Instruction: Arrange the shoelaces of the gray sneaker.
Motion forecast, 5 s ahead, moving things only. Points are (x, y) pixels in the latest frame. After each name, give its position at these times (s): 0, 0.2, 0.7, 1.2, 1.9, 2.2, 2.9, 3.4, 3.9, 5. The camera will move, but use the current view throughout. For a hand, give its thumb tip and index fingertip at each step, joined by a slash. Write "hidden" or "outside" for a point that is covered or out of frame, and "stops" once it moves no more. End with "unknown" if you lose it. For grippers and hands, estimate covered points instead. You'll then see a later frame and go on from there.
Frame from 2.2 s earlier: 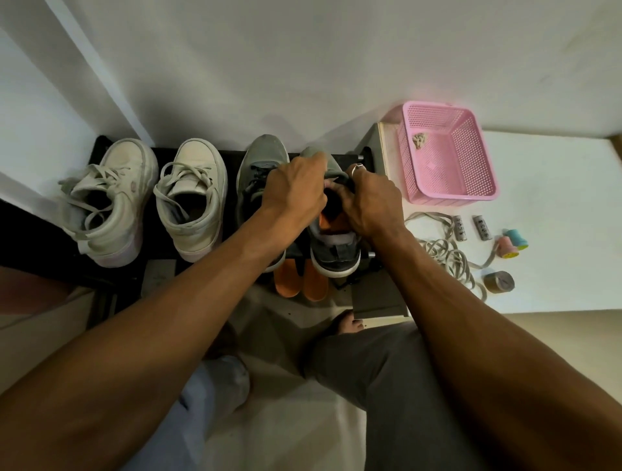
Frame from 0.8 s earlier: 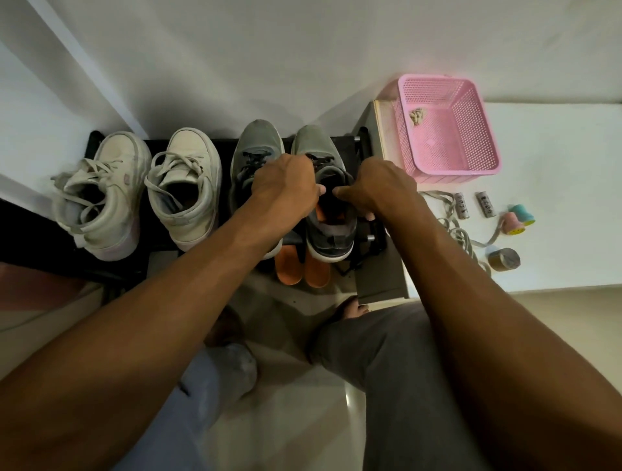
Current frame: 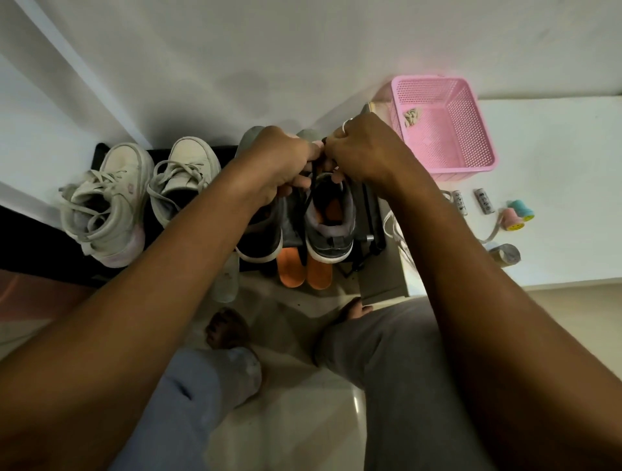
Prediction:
left hand: (322, 141)/(315, 157) (324, 133)/(320, 145) (332, 120)/(322, 142) (323, 114)/(336, 131) (330, 115)/(331, 130) (330, 138)/(328, 143) (337, 192)/(331, 195) (339, 207)/(313, 221) (312, 191)/(304, 197) (324, 178)/(311, 197)
right hand: (334, 152)/(332, 167) (329, 146)/(334, 153) (336, 137)/(339, 133) (324, 133)/(319, 152) (329, 138)/(340, 159) (347, 154)/(336, 157) (334, 180)/(337, 184) (334, 208)/(339, 213) (351, 193)/(354, 190) (346, 177)/(341, 185)

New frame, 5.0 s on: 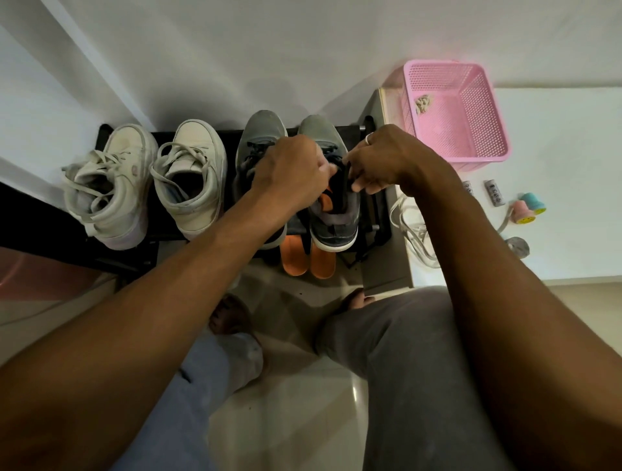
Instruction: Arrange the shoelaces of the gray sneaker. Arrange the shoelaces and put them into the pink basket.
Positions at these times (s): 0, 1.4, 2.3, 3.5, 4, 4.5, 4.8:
beige flat shoelace: (416, 233) (416, 233) (416, 233) (416, 233) (459, 234) (474, 217) (545, 198)
left hand: (331, 165)/(317, 183) (326, 177)/(310, 146) (311, 173)/(310, 147) (418, 191)/(427, 178) (412, 204)/(410, 200) (414, 197)/(417, 186) (465, 175)/(464, 156)
right hand: (354, 163)/(348, 172) (329, 192)/(348, 176) (339, 176)/(346, 164) (517, 190)/(503, 174) (444, 210)/(449, 192) (471, 186)/(468, 189) (562, 127)/(551, 132)

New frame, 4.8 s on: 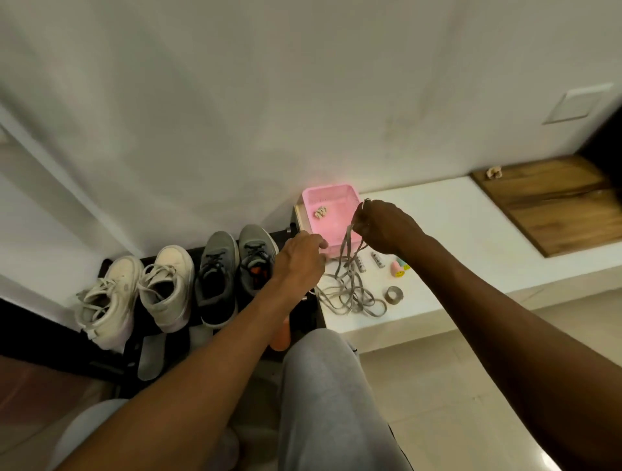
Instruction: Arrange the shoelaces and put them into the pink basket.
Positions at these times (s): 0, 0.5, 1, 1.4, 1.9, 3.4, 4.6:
beige flat shoelace: (348, 260) (351, 205) (303, 121) (229, 142) (91, 190) outside outside
left hand: (323, 254)/(324, 243) (359, 191)/(355, 202) (266, 101)/(277, 160) (233, 72)/(237, 155) (50, 182)/(86, 256) outside unknown
right hand: (358, 222)/(357, 224) (368, 141)/(369, 145) (382, 126)/(372, 129) (244, 172)/(225, 76) (146, 157)/(157, 196) (159, 127)/(156, 161) outside/(13, 327)

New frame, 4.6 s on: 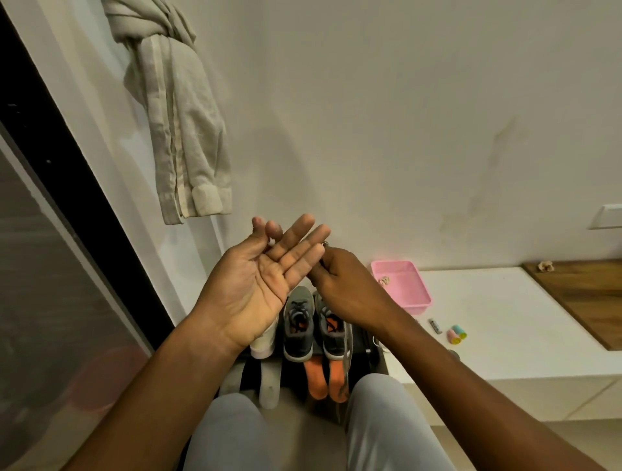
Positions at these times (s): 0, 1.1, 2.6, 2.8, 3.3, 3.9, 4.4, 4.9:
beige flat shoelace: (325, 254) (310, 289) (306, 279) (285, 259) (299, 270) (316, 283) (279, 265) (283, 270)
left hand: (270, 219)/(284, 230) (308, 259)/(322, 293) (280, 237)/(309, 257) (258, 227)/(285, 230) (299, 269)/(322, 285) (294, 250)/(293, 287) (253, 232)/(280, 241) (269, 246)/(296, 251)
right hand: (300, 253)/(305, 282) (306, 259)/(316, 260) (317, 259)/(317, 284) (302, 254)/(318, 294) (298, 262)/(338, 291) (310, 245)/(333, 285) (284, 283)/(295, 301) (282, 280)/(309, 292)

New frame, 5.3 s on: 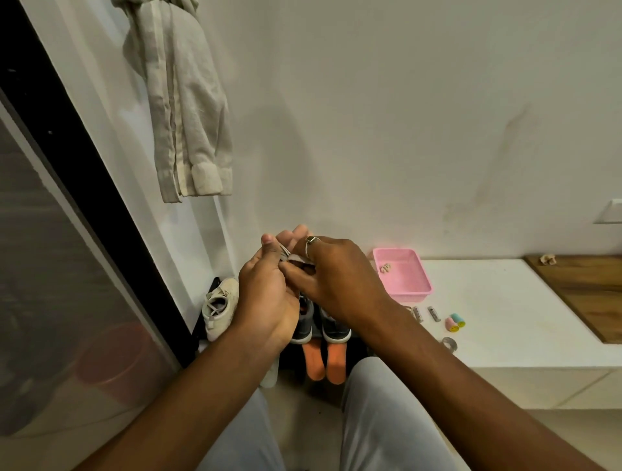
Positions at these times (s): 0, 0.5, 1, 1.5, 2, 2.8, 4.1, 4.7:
beige flat shoelace: (285, 251) (281, 248) (286, 252) (283, 254) (275, 252) (296, 253) (273, 240) (289, 241)
left hand: (270, 236)/(294, 233) (266, 235)/(286, 229) (269, 232)/(295, 227) (266, 234)/(287, 229) (259, 235)/(279, 227) (283, 242)/(306, 234) (257, 225)/(275, 219) (276, 231)/(299, 221)
right hand: (281, 263)/(289, 258) (280, 249)/(294, 279) (289, 256)/(303, 242) (284, 254)/(290, 259) (279, 271)/(267, 254) (290, 259)/(299, 264) (282, 258)/(279, 248) (287, 243)/(284, 233)

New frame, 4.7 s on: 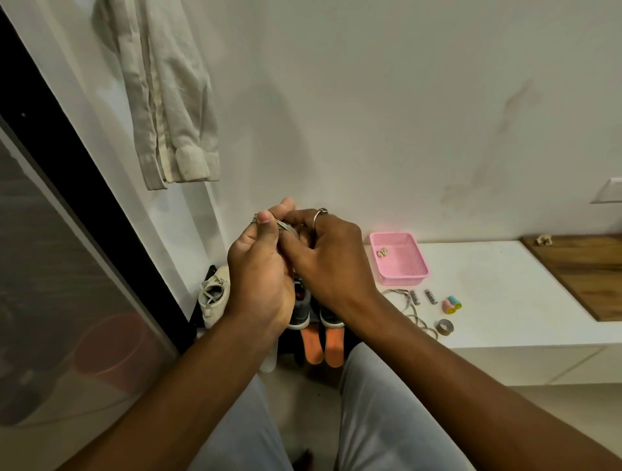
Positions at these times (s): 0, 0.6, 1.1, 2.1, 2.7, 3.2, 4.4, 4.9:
beige flat shoelace: (282, 225) (284, 230) (279, 214) (274, 224) (276, 226) (294, 235) (332, 254) (389, 247)
left hand: (268, 214)/(292, 204) (263, 205)/(279, 212) (284, 212)/(306, 221) (273, 222)/(292, 210) (280, 226)/(304, 215) (296, 244)/(317, 240) (316, 241)/(325, 237) (375, 239)/(377, 241)
right hand: (280, 227)/(276, 216) (291, 219)/(298, 202) (287, 228)/(295, 238) (272, 237)/(276, 235) (290, 229)/(286, 221) (301, 242)/(303, 238) (337, 245)/(339, 243) (395, 247)/(396, 246)

